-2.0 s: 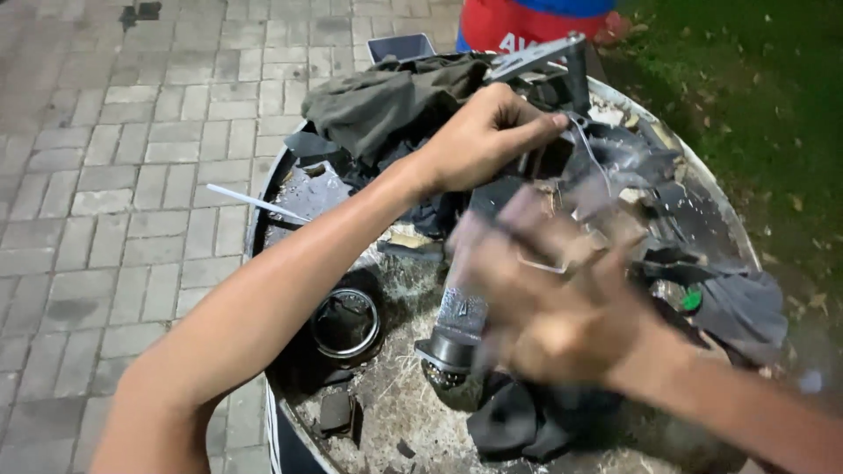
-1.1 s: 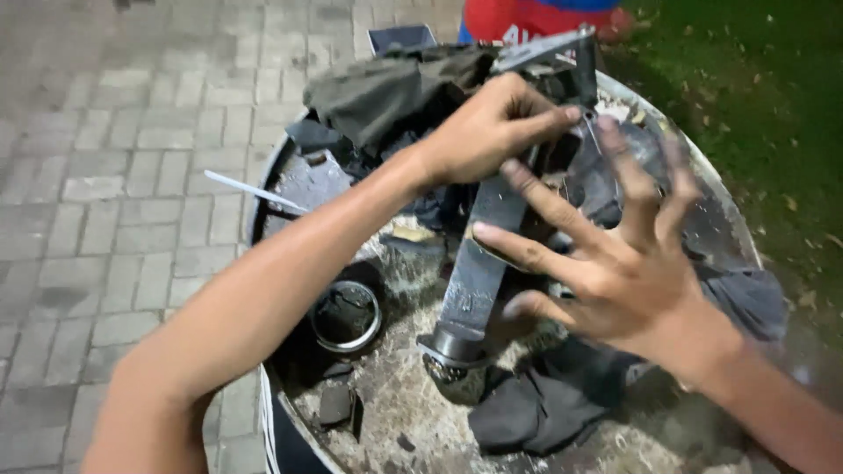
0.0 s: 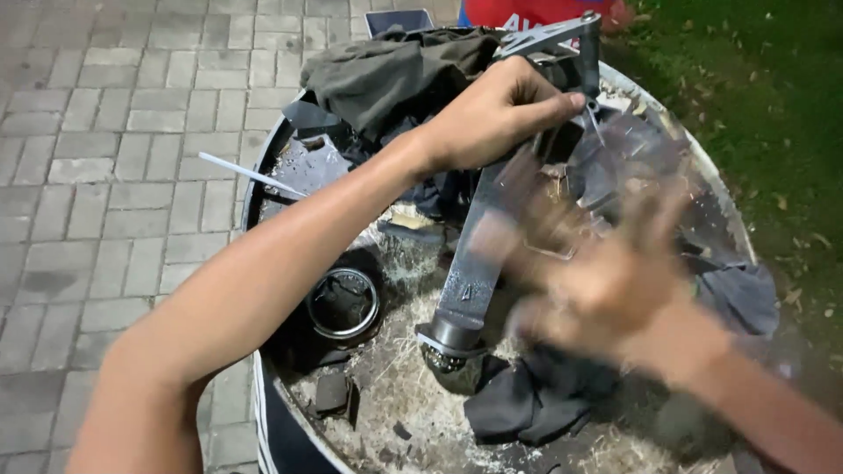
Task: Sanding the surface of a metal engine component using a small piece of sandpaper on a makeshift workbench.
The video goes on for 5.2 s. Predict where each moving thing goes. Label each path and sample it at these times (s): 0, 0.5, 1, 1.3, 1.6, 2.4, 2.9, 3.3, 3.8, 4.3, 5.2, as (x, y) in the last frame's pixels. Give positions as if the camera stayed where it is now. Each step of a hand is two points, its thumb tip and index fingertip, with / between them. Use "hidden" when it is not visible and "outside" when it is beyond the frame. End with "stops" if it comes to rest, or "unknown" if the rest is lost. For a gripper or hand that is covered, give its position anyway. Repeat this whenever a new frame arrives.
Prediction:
small yellowish sandpaper piece: hidden hidden (545, 243) (534, 231) (487, 257) (474, 274) (471, 271) (482, 260) (479, 275) (491, 270) (489, 263)
left hand: (588, 102)/(524, 139) (590, 102)/(516, 124) (591, 104)/(516, 121) (592, 105)/(515, 122) (591, 103)/(518, 144) (591, 108)/(522, 144) (591, 110)/(509, 122) (595, 114)/(507, 125) (593, 109)/(545, 169) (595, 109)/(510, 137) (596, 111)/(513, 136)
right hand: (509, 339)/(472, 232) (489, 356)/(465, 267) (520, 249)/(515, 238) (552, 234)/(546, 233) (473, 275)/(471, 282) (467, 308)/(454, 302) (475, 311)/(454, 302) (499, 320)/(461, 298) (481, 315)/(458, 309) (480, 299)/(465, 305) (486, 291)/(455, 289)

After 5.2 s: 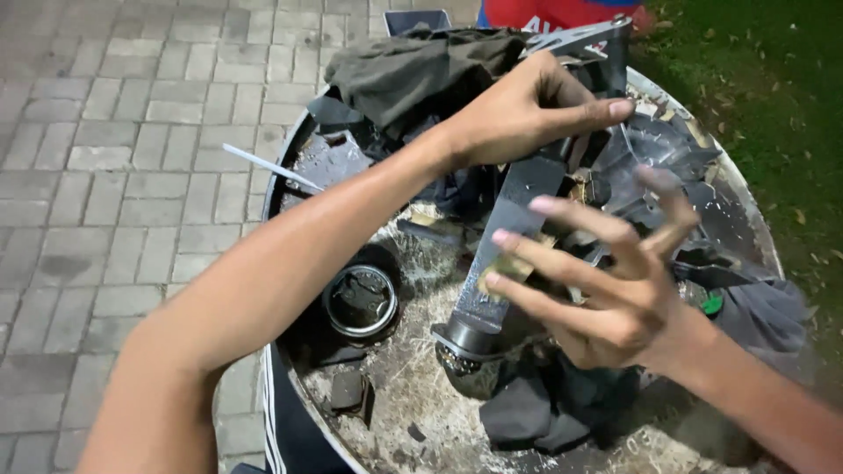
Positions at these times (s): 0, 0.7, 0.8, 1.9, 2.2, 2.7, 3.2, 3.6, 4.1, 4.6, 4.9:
small yellowish sandpaper piece: (514, 265) (516, 262) (503, 280) (514, 277) (515, 272) hidden hidden hidden hidden hidden hidden
left hand: (633, 111)/(541, 135) (631, 110)/(535, 127) (631, 111)/(541, 140) (636, 107)/(570, 170) (635, 108)/(548, 146) (634, 109)/(534, 131) (634, 110)/(533, 117) (634, 107)/(560, 156) (628, 112)/(538, 128) (630, 112)/(538, 123) (633, 110)/(546, 132)
right hand: (509, 294)/(477, 290) (507, 307)/(478, 306) (506, 305)/(476, 307) (510, 298)/(482, 298) (500, 302)/(479, 308) (521, 295)/(483, 293) (520, 259)/(494, 262) (510, 299)/(491, 293) (522, 272)/(509, 265) (496, 260)/(484, 256) (494, 295)/(449, 282)

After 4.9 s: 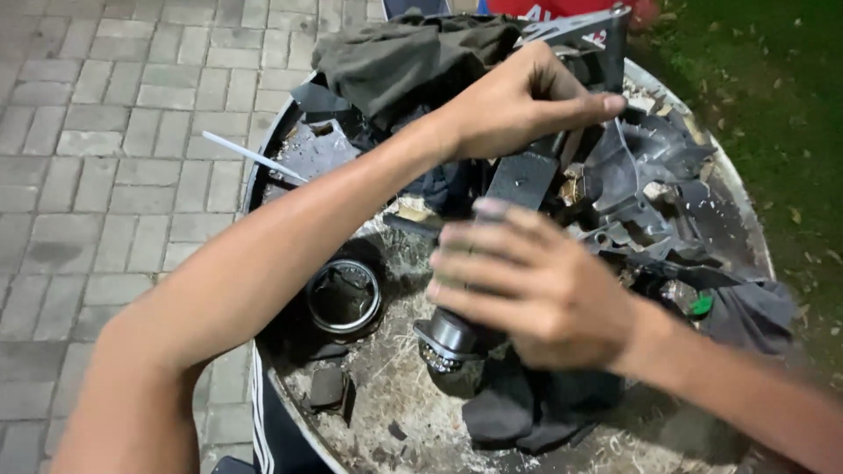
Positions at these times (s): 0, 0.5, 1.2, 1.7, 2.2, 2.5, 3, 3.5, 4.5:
small yellowish sandpaper piece: hidden (467, 274) (471, 272) (482, 279) (479, 271) hidden hidden hidden (488, 260)
left hand: (628, 105)/(540, 128) (623, 105)/(528, 106) (624, 107)/(523, 111) (626, 106)/(525, 109) (628, 108)/(542, 150) (626, 109)/(556, 154) (629, 108)/(538, 135) (627, 109)/(529, 117) (625, 107)/(529, 120)
right hand: (480, 294)/(435, 281) (474, 326)/(444, 303) (490, 340)/(455, 314) (500, 342)/(457, 317) (507, 359)/(453, 313) (538, 347)/(483, 302) (502, 350)/(459, 293) (509, 343)/(478, 299) (515, 323)/(494, 310)

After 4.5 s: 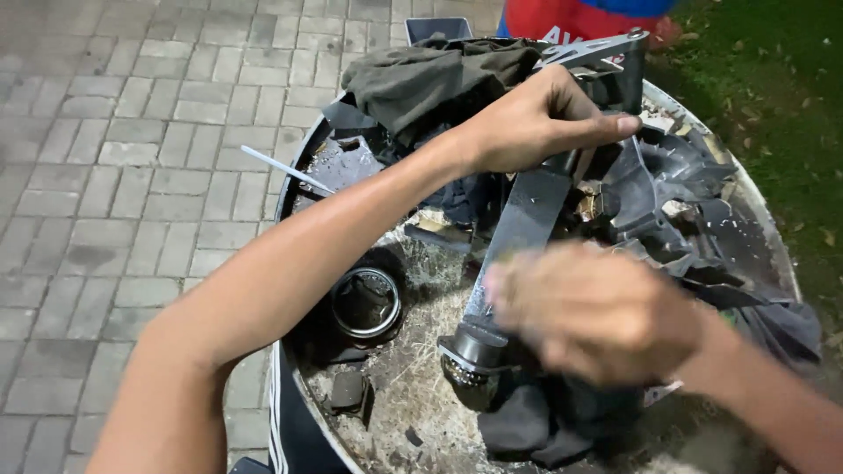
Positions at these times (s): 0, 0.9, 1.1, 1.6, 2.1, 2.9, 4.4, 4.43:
small yellowish sandpaper piece: (501, 273) (549, 220) (578, 259) (580, 214) (584, 199) (583, 198) (542, 230) (524, 249)
left hand: (636, 130)/(543, 140) (662, 129)/(578, 179) (679, 121)/(593, 182) (633, 119)/(567, 162) (637, 121)/(585, 172) (638, 123)/(581, 175) (642, 116)/(578, 171) (641, 116)/(577, 172)
right hand: (526, 334)/(506, 321) (526, 281)/(511, 271) (583, 270)/(585, 271) (578, 223)/(565, 224) (573, 215)/(562, 217) (549, 219)/(553, 227) (553, 310)/(536, 245) (544, 333)/(518, 265)

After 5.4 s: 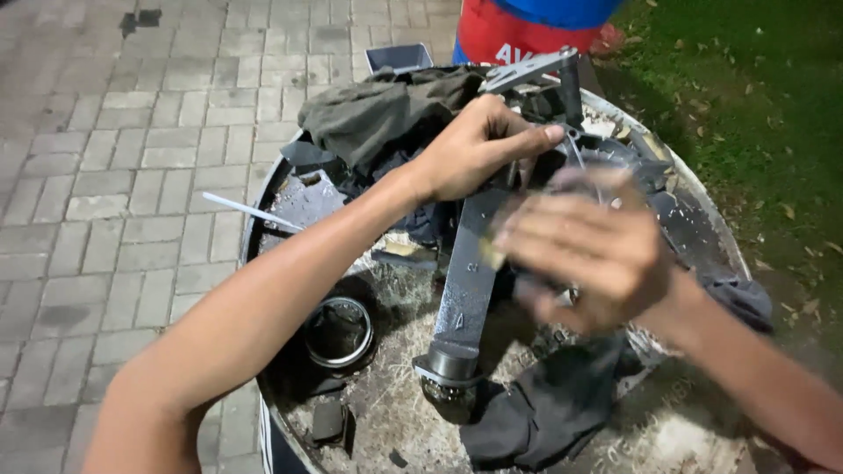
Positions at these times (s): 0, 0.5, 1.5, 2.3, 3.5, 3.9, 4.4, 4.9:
small yellowish sandpaper piece: (494, 246) (446, 264) (450, 276) (446, 295) (448, 255) (432, 289) (438, 308) (439, 304)
left hand: (561, 132)/(518, 185) (560, 131)/(520, 188) (563, 128)/(508, 182) (561, 133)/(501, 177) (564, 136)/(499, 169) stops
right hand: (518, 302)/(495, 271) (473, 354)/(451, 273) (490, 370)/(448, 277) (490, 382)/(445, 315) (473, 354)/(446, 282) (464, 378)/(432, 312) (471, 380)/(442, 316) (485, 358)/(448, 288)

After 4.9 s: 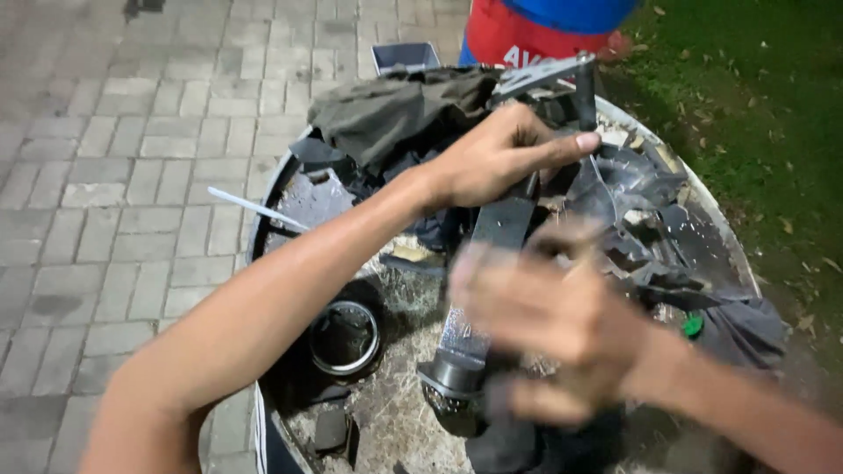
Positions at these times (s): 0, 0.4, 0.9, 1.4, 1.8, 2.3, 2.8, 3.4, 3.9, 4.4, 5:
small yellowish sandpaper piece: (450, 313) (451, 310) (452, 306) hidden hidden hidden (511, 244) (489, 224) (476, 263) (463, 301) (482, 279)
left hand: (590, 147)/(510, 173) (588, 148)/(508, 175) (590, 146)/(510, 176) (589, 146)/(508, 172) (591, 146)/(508, 173) (592, 144)/(505, 168) (587, 144)/(511, 175) (592, 144)/(505, 166) (592, 142)/(507, 165) (594, 145)/(509, 170) (604, 135)/(529, 193)
right hand: (498, 373)/(459, 297) (494, 378)/(461, 314) (498, 410)/(454, 335) (518, 352)/(498, 316) (532, 324)/(509, 313) (508, 369)/(479, 316) (521, 302)/(499, 267) (504, 344)/(469, 276) (507, 363)/(475, 292) (489, 379)/(450, 311) (492, 312)/(459, 299)

